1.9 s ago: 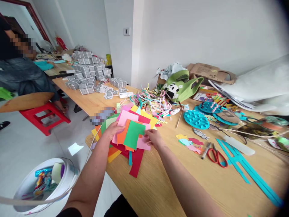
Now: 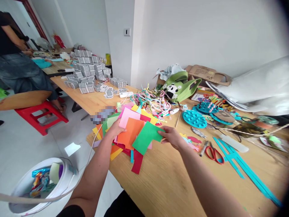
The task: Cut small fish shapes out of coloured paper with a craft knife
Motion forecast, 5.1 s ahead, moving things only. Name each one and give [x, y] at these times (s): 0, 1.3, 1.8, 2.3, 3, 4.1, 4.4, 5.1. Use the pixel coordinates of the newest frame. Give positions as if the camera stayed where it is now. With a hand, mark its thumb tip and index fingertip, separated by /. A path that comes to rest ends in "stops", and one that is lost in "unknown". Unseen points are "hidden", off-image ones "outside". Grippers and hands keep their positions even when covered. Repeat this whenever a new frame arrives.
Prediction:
green paper piece: [146, 137] [168, 168] hidden hidden hidden hidden hidden hidden
orange paper piece: [131, 133] [148, 136] [170, 180] stops
pink paper sheet: [128, 118] [132, 122] [123, 114] [122, 107] [124, 114] [124, 110] [124, 109] [130, 120]
rectangular red paper sheet: [144, 119] [144, 119] [144, 119] [130, 131] [137, 132] [169, 144] [189, 161] [151, 130]
left hand: [127, 131]/[127, 120] [131, 128]/[130, 119] [119, 117]/[117, 113] [112, 114]/[110, 111] [121, 118]/[121, 113] unknown
right hand: [157, 132]/[157, 133] [156, 131]/[159, 133] [185, 162]/[189, 165] [146, 129]/[147, 132] [148, 125]/[147, 123] [183, 143]/[186, 139] [200, 157]/[203, 153] [163, 130]/[164, 128]

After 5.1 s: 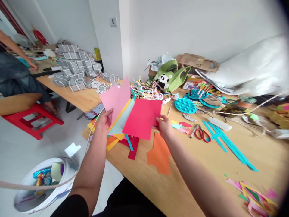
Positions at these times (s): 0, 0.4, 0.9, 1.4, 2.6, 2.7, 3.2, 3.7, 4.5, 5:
pink paper sheet: [123, 111] [126, 116] stops
rectangular red paper sheet: [143, 118] [131, 105] stops
large red paper sheet with a tab: [133, 146] [133, 146] [133, 143] [132, 139] [177, 147] [183, 148] [184, 147] [184, 148] [177, 138] [162, 129]
right hand: [155, 118]/[156, 116] [140, 125]/[143, 127] [138, 132]/[139, 132] [136, 125]/[136, 126] unknown

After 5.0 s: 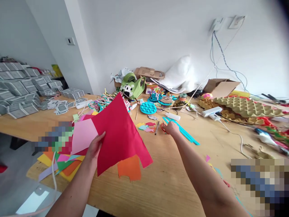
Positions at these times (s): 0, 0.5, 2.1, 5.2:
large red paper sheet with a tab: [118, 136] [99, 131] [112, 145] [137, 147]
red-handled scissors: [163, 127] [176, 138] [196, 151] [180, 149]
left hand: [107, 134]/[109, 130] [101, 133]/[105, 127] [112, 125]/[117, 122] [119, 134]/[124, 134]
right hand: [163, 124]/[165, 123] [174, 137]/[174, 141] [185, 148]/[184, 146] [169, 149]/[170, 150]

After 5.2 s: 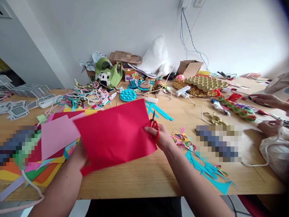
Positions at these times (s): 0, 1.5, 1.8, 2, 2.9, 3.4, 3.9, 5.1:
large red paper sheet with a tab: [116, 134] [119, 114] [110, 111] [103, 108] [117, 113] [116, 113] [118, 113] [123, 116]
red-handled scissors: [154, 127] [155, 127] [146, 133] [142, 137] [152, 129] stops
left hand: [96, 127]/[102, 126] [117, 127]/[115, 130] unknown
right hand: [144, 129]/[146, 129] [153, 121]/[148, 123] [142, 126]/[139, 132] [136, 131]/[137, 139] [143, 127]/[145, 126] [144, 126]/[145, 125] [145, 126]/[145, 124] [144, 129]/[145, 125]

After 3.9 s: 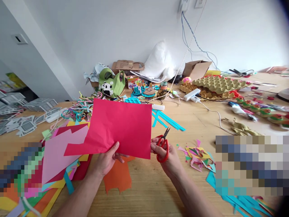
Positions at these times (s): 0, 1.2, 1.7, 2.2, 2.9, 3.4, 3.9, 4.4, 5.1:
large red paper sheet with a tab: [121, 128] [126, 133] [131, 135] [131, 137] [137, 151] [138, 147] [130, 145] [131, 143] [134, 143]
red-handled scissors: [163, 146] [163, 150] [166, 152] [164, 156] [160, 155] [162, 158] [165, 159] [162, 156] hidden
right hand: [152, 145]/[152, 141] [151, 149]/[152, 143] [153, 152]/[154, 149] [151, 153]/[149, 145] [148, 151]/[148, 154] [148, 152]/[150, 148] [151, 153]/[154, 149] [151, 152]/[153, 149] unknown

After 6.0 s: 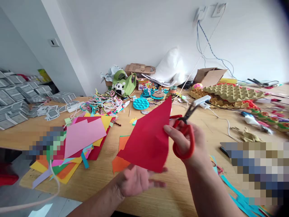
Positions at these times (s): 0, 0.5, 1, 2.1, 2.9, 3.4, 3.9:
large red paper sheet with a tab: [150, 139] [147, 120] [146, 124] [125, 113] stops
red-handled scissors: [184, 130] [190, 137] [181, 138] [164, 148] [161, 150] stops
left hand: [128, 175]/[158, 155] [128, 128]/[127, 123] [133, 136]/[130, 129] [124, 127]/[120, 122] [125, 126]/[120, 121] stops
right hand: [163, 126]/[167, 132] [174, 132]/[177, 136] [171, 132]/[173, 135] [159, 138]/[156, 148] [154, 141]/[155, 152] stops

